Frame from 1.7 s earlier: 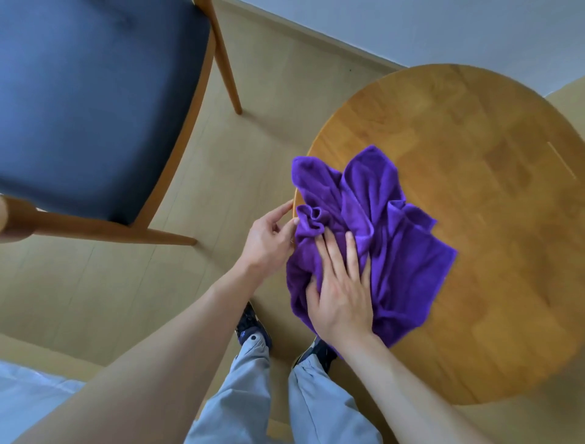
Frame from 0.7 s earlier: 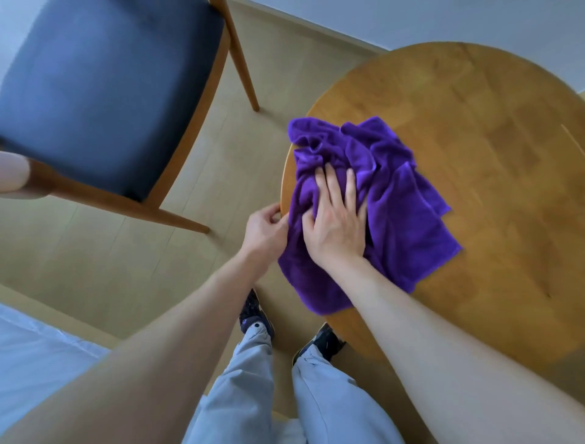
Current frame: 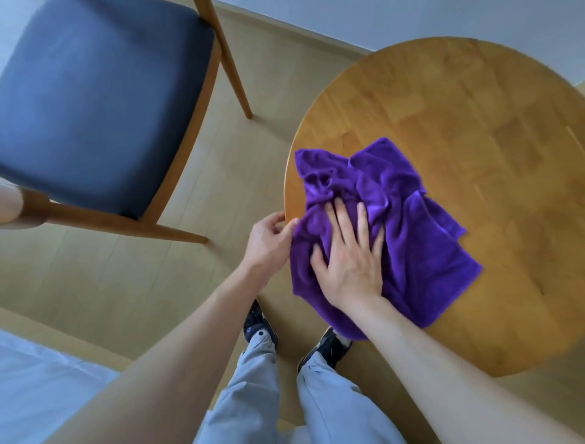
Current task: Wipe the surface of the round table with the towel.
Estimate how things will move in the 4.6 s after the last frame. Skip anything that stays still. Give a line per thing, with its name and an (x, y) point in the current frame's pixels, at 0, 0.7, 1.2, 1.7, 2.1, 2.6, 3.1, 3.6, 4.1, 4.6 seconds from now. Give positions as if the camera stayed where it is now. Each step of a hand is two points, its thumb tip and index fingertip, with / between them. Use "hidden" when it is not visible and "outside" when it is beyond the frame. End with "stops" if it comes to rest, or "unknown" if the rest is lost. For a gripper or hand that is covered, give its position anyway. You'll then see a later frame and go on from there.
purple towel: (379, 236) (373, 240) (391, 257) (393, 264) (383, 244) (405, 266) (443, 284) (446, 289) (462, 295) (464, 303)
left hand: (297, 217)/(301, 219) (296, 225)/(300, 227) (296, 226)/(298, 229) (295, 243)/(296, 239) (304, 261)/(304, 263) (320, 282)/(316, 293) (323, 279)/(315, 295) (347, 304)/(346, 250) (355, 310)/(363, 244) (376, 330)/(379, 250)
right hand: (316, 248)/(332, 206) (311, 244)/(321, 202) (341, 294)/(344, 248) (354, 311)/(354, 267) (323, 252)/(330, 212) (339, 276)/(357, 236) (398, 309)/(412, 265) (407, 289)/(416, 247) (404, 334)/(411, 280) (394, 348)/(406, 296)

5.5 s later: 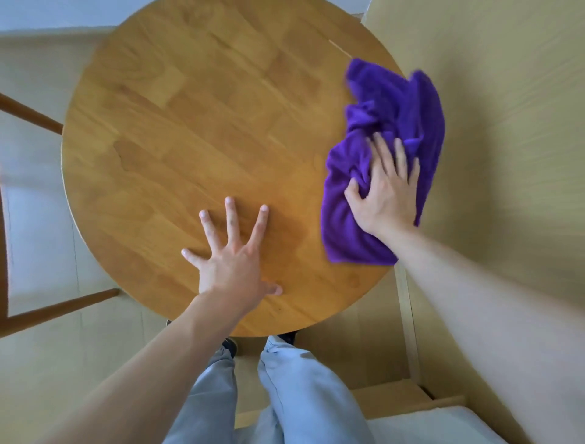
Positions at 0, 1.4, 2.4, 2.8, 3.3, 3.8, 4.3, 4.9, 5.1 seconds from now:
purple towel: (384, 157) (373, 110) (328, 125) (342, 77) (335, 84) (323, 56) (296, 43) (258, 42) (195, 76)
left hand: (287, 285)/(262, 201) (293, 220)/(292, 131) (278, 182)/(275, 92) (276, 181)/(273, 76) (213, 134)/(180, 36) (210, 134)/(174, 36) (211, 133)/(176, 38) (141, 168)/(119, 72) (140, 170)/(121, 79)
right hand: (353, 184)/(370, 144) (341, 101)/(368, 74) (290, 102)/(308, 64) (325, 52)/(360, 39) (318, 65)/(349, 44) (300, 46)/(324, 19) (267, 28)/outside (223, 33)/(243, 6) (150, 87)/(153, 52)

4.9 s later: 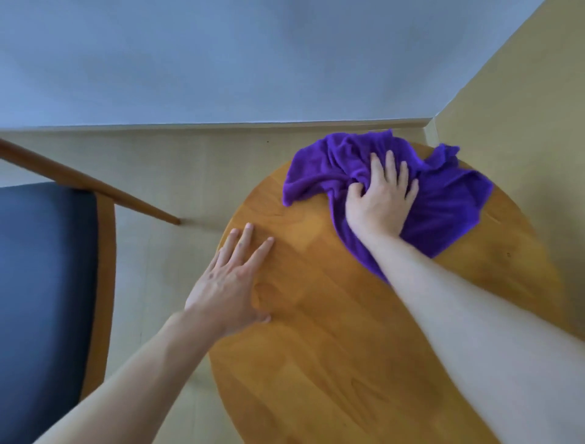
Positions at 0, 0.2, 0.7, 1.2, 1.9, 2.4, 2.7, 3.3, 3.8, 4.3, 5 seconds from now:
purple towel: (388, 194) (330, 223) (323, 226) (303, 250) (296, 300) (313, 285) (307, 306) (334, 254) (433, 256) (491, 365) (489, 377)
left hand: (277, 316)/(272, 228) (274, 316)/(270, 230) (269, 313)/(263, 230) (286, 361)/(238, 295) (282, 375)/(216, 343) (274, 387)/(254, 365) (262, 390)/(250, 360) (316, 238)/(291, 197) (434, 227)/(427, 185) (524, 360)/(529, 309) (526, 380)/(531, 330)
right hand: (358, 187)/(374, 160) (288, 232)/(291, 197) (280, 225)/(290, 190) (262, 259)/(268, 220) (274, 329)/(254, 290) (267, 317)/(254, 268) (272, 358)/(244, 316) (326, 228)/(332, 184) (448, 231)/(465, 201) (532, 370)/(549, 340) (537, 387)/(550, 347)

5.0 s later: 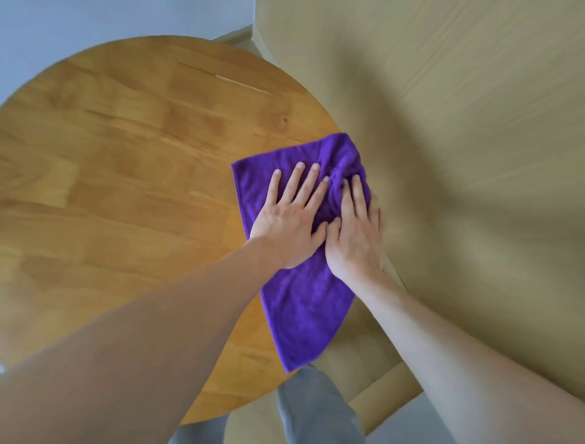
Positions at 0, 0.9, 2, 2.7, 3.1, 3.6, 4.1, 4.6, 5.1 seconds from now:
purple towel: (306, 233) (285, 292) (99, 340) (40, 209) (60, 147) (189, 97) (159, 89) (151, 75) (220, 86)
left hand: (327, 220)/(322, 176) (300, 303)/(307, 254) (41, 385)/(30, 320) outside (26, 110)/(3, 65) (94, 78)/(66, 32) (83, 94)/(48, 55) (55, 98)/(51, 70) (82, 93)/(68, 56)
right hand: (338, 220)/(346, 184) (313, 311)/(333, 277) (64, 378)/(80, 319) (10, 189)/(12, 142) (42, 109)/(45, 72) (185, 56)/(185, 21) (140, 55)/(110, 23) (113, 47)/outside (204, 52)/(198, 8)

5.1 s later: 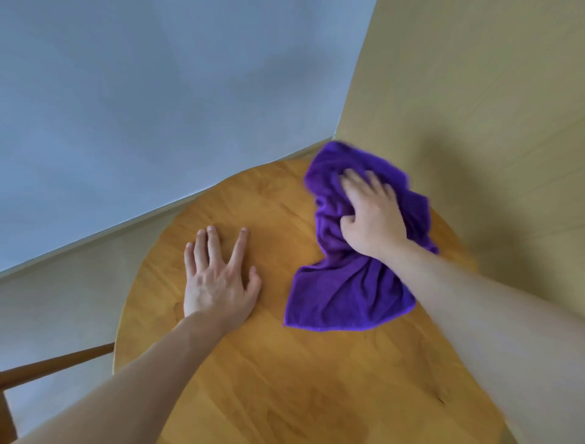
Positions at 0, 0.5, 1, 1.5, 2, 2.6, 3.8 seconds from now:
purple towel: (364, 245) (407, 274) (420, 304) (421, 334) (431, 392) outside outside
left hand: (253, 265)/(239, 228) (360, 304)/(343, 205) (360, 313)/(342, 209) (356, 306)/(371, 253) (336, 363)/(358, 284) (313, 402)/(353, 308) outside/(323, 369)
right hand: (353, 219)/(345, 178) (399, 245)/(406, 203) (411, 269)/(431, 229) (407, 318)/(415, 268) (443, 373)/(469, 331) outside/(392, 399) outside/(320, 414)

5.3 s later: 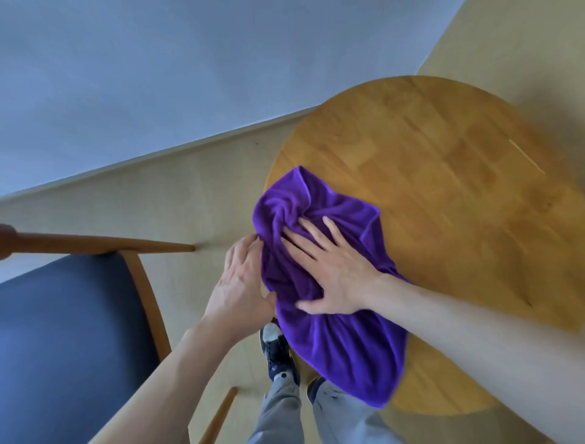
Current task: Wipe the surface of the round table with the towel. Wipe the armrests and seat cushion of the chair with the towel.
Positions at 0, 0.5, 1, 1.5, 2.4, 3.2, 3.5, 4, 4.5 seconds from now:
purple towel: (331, 282) (320, 209) (370, 157) (371, 150) (445, 168) (479, 229) (478, 276) (422, 355) outside
left hand: (278, 287)/(267, 240) (278, 224)/(267, 183) (321, 207)/(300, 151) (354, 183)/(324, 142) (382, 208)/(367, 135) (424, 256)/(427, 168) (418, 263)/(411, 194) (346, 391)/(353, 330) outside
right hand: (298, 302)/(286, 238) (286, 218)/(280, 172) (357, 137)/(351, 103) (354, 139)/(333, 106) (473, 162)/(463, 126) (495, 241)/(495, 203) (478, 281)/(501, 255) (415, 393)/(431, 351) outside

